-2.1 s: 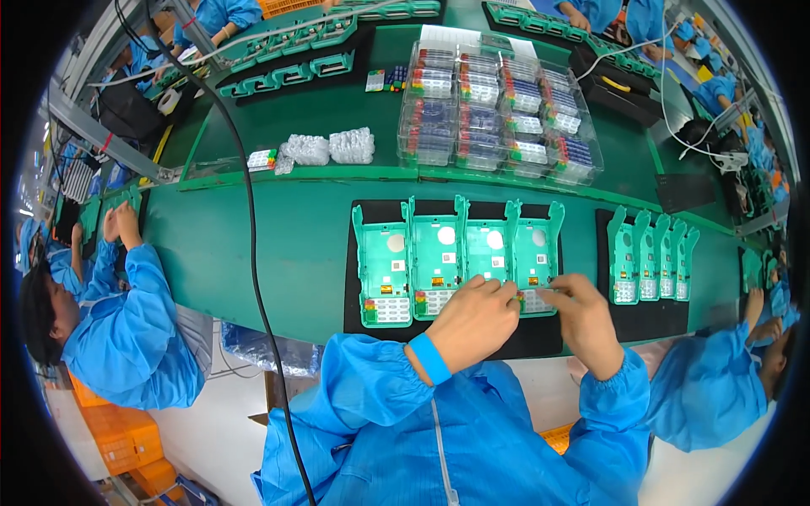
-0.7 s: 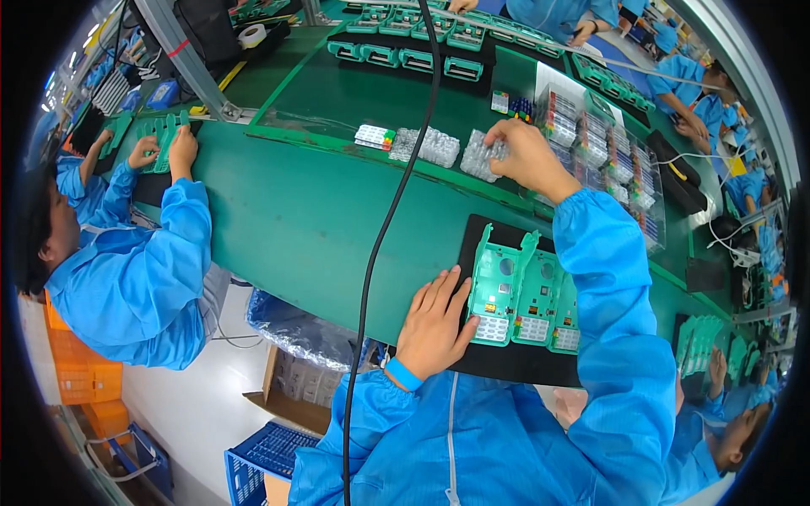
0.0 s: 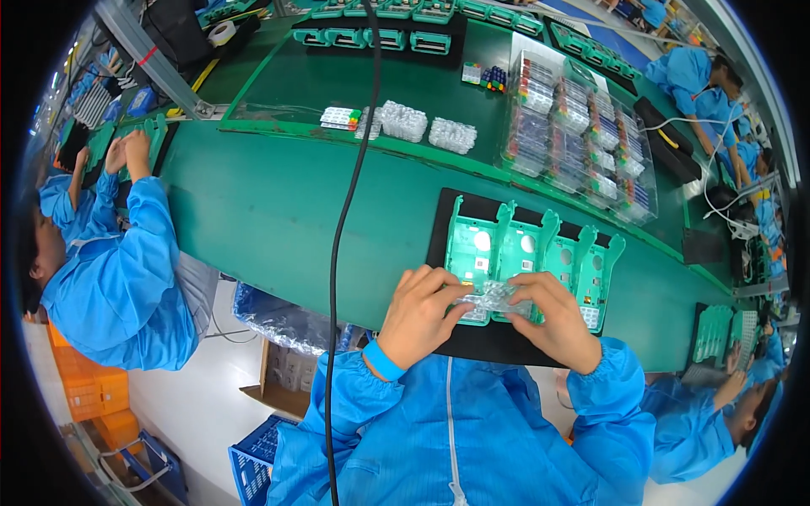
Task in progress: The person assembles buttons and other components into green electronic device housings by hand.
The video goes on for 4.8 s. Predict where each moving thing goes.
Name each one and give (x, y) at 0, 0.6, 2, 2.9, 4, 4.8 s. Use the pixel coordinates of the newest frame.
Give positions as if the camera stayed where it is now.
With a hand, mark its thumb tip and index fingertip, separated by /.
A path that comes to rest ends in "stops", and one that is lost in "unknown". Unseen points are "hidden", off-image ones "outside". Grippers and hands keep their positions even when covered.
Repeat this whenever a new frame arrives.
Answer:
stack of clear keypad covers: (494, 299) (517, 311) (583, 316) (578, 317) hidden hidden
left hand: (462, 302)/(467, 290) (472, 300)/(472, 299) (539, 313)/(545, 311) (540, 307)/(541, 309) (446, 284)/(431, 254) (443, 285)/(433, 255)
right hand: (511, 320)/(514, 302) (525, 332)/(533, 314) (590, 330)/(587, 305) (588, 320)/(581, 318) (563, 334)/(554, 317) (564, 320)/(570, 311)

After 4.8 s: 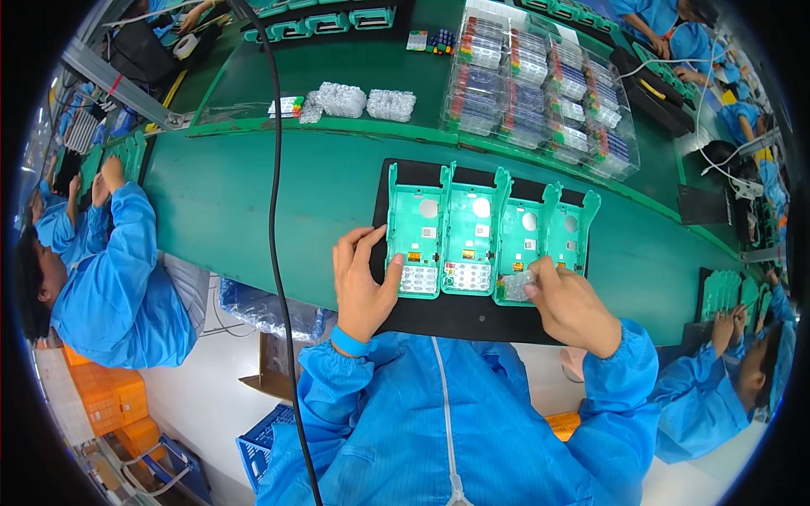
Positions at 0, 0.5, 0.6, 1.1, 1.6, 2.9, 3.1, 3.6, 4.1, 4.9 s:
black tray with four green housings: (481, 249) (481, 249) (481, 249) (481, 249) (481, 249) (481, 249) (481, 249) (481, 249) (540, 255) (645, 274)
clear keypad cover: (518, 286) (528, 275) (552, 267) (519, 289) (519, 289) (519, 288) (518, 289) (517, 289) (566, 292) hidden
right hand: (532, 291)/(538, 280) (546, 281)/(551, 269) (552, 277)/(558, 266) (530, 291)/(530, 285) (525, 286)/(526, 279) (535, 275)/(536, 271) (536, 285)/(535, 280) (536, 288)/(529, 285) (564, 334)/(562, 309) (363, 319)/(343, 275)

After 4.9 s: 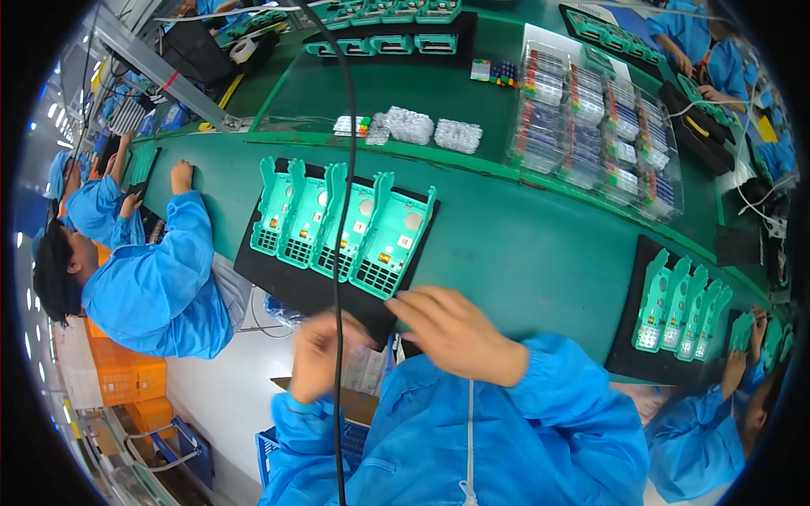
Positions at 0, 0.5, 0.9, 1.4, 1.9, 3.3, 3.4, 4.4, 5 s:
black tray with four green housings: (335, 243) (335, 238) (449, 266) (536, 283) stops
stack of keypads with colored buttons: (659, 190) (659, 190) (659, 190) (659, 190) (650, 183) (535, 304) (540, 293) (516, 334) (568, 319)
keypad with colored buttons: hidden hidden hidden hidden hidden (482, 307) (467, 292) (479, 295) (475, 295)
left hand: (362, 341)/(362, 340) (287, 238)/(252, 220) (393, 290)/(345, 242) (479, 299)/(440, 255) (475, 338)/(425, 265) (482, 308)/(479, 288) (474, 289)/(468, 274) (454, 304)/(472, 298) (474, 310)/(493, 303)
right hand: (410, 340)/(396, 298) (352, 331)/(331, 287) (476, 372)/(474, 313) (595, 339)/(604, 299) (663, 206)/(656, 181) (529, 322)/(528, 289) (537, 310)/(535, 282) (521, 338)/(520, 317) (562, 325)/(567, 310)

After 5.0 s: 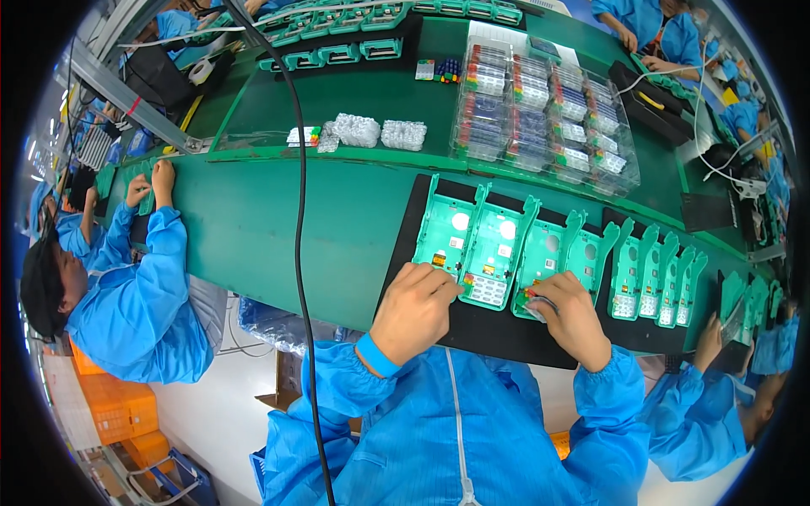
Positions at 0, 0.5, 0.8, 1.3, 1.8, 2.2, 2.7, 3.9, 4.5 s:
stack of keypads with colored buttons: (534, 300) (530, 325) (581, 304) (574, 309) (575, 306) (583, 301) stops
stack of clear keypad covers: (404, 134) (404, 134) (404, 134) (404, 134) (404, 134) (404, 134) (404, 134) (454, 296) (493, 294)
left hand: (441, 301)/(458, 292) (475, 307)/(490, 296) (477, 309)/(493, 298) (511, 317)/(521, 311) (511, 322)/(531, 311) (423, 305)/(450, 290) (418, 281)/(415, 252) (411, 296)/(409, 278) (437, 297)/(441, 294)
right hand: (532, 307)/(534, 293) (535, 327)/(539, 314) (579, 313)/(575, 302) (584, 323)/(575, 310) (584, 320)/(571, 304) (588, 318)/(573, 293) (519, 257)/(512, 240) (466, 310)/(461, 284) (495, 315)/(501, 290)

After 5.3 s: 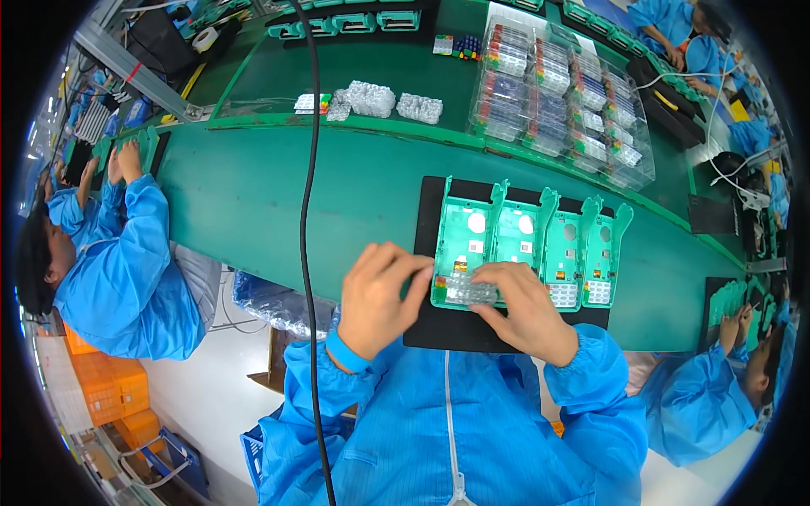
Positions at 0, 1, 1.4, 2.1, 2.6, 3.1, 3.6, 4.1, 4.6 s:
stack of clear keypad covers: (471, 290) (524, 289) (517, 291) (560, 294) (567, 294) (559, 315) (559, 323) stops
left hand: (429, 275)/(432, 266) (453, 287)/(455, 280) (455, 291)/(453, 288) (503, 293)/(502, 283) (500, 293)/(497, 289) (505, 297)/(510, 278) (512, 289)/(513, 281) stops
right hand: (480, 307)/(481, 277) (526, 309)/(531, 282) (517, 307)/(520, 282) (553, 317)/(558, 281) (566, 313)/(564, 280) (559, 336)/(557, 308) stops

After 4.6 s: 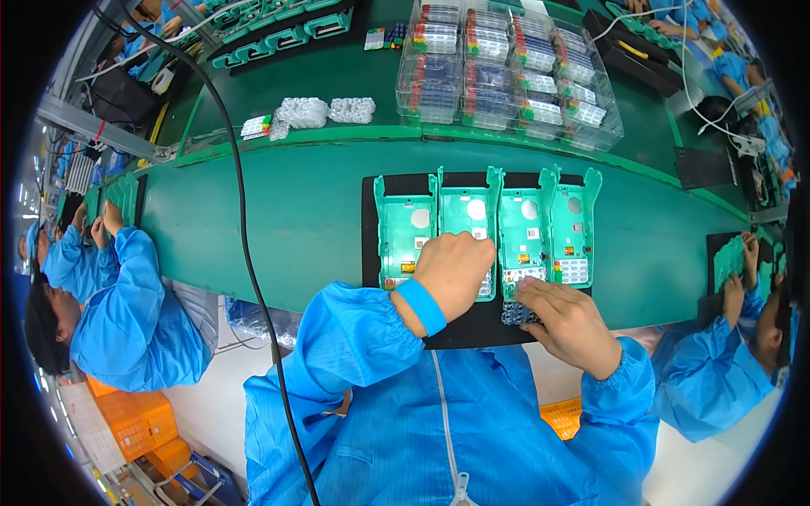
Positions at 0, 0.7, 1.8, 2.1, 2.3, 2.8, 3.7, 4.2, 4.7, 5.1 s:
black tray with four green housings: (475, 256) (475, 256) (475, 256) (475, 256) (476, 254) (492, 254) (631, 249) stops
black tray with four green housings: (118, 202) (118, 202) (118, 202) (118, 202) (118, 202) (118, 202) (118, 202) (283, 249) (327, 249) (448, 242)
stack of clear keypad covers: (518, 312) (572, 270) (572, 271) (572, 271) (572, 271) (572, 271) hidden hidden hidden hidden
left hand: (473, 272)/(471, 268) (522, 275)/(518, 270) (481, 286)/(483, 281) (384, 277)/(363, 240) (394, 296)/(373, 248) (412, 287)/(398, 243) (447, 304)/(447, 296) (241, 301)/(236, 307) (281, 256)/(234, 230) (400, 260)/(341, 222)
right hand: (531, 325)/(525, 295) (582, 276)/(574, 260) (589, 291)/(575, 277) (553, 308)/(536, 286) (530, 313)/(519, 285) (522, 330)/(519, 292) (475, 287)/(470, 247) (330, 323)/(301, 272) (365, 345)/(335, 289) (499, 337)/(485, 283)

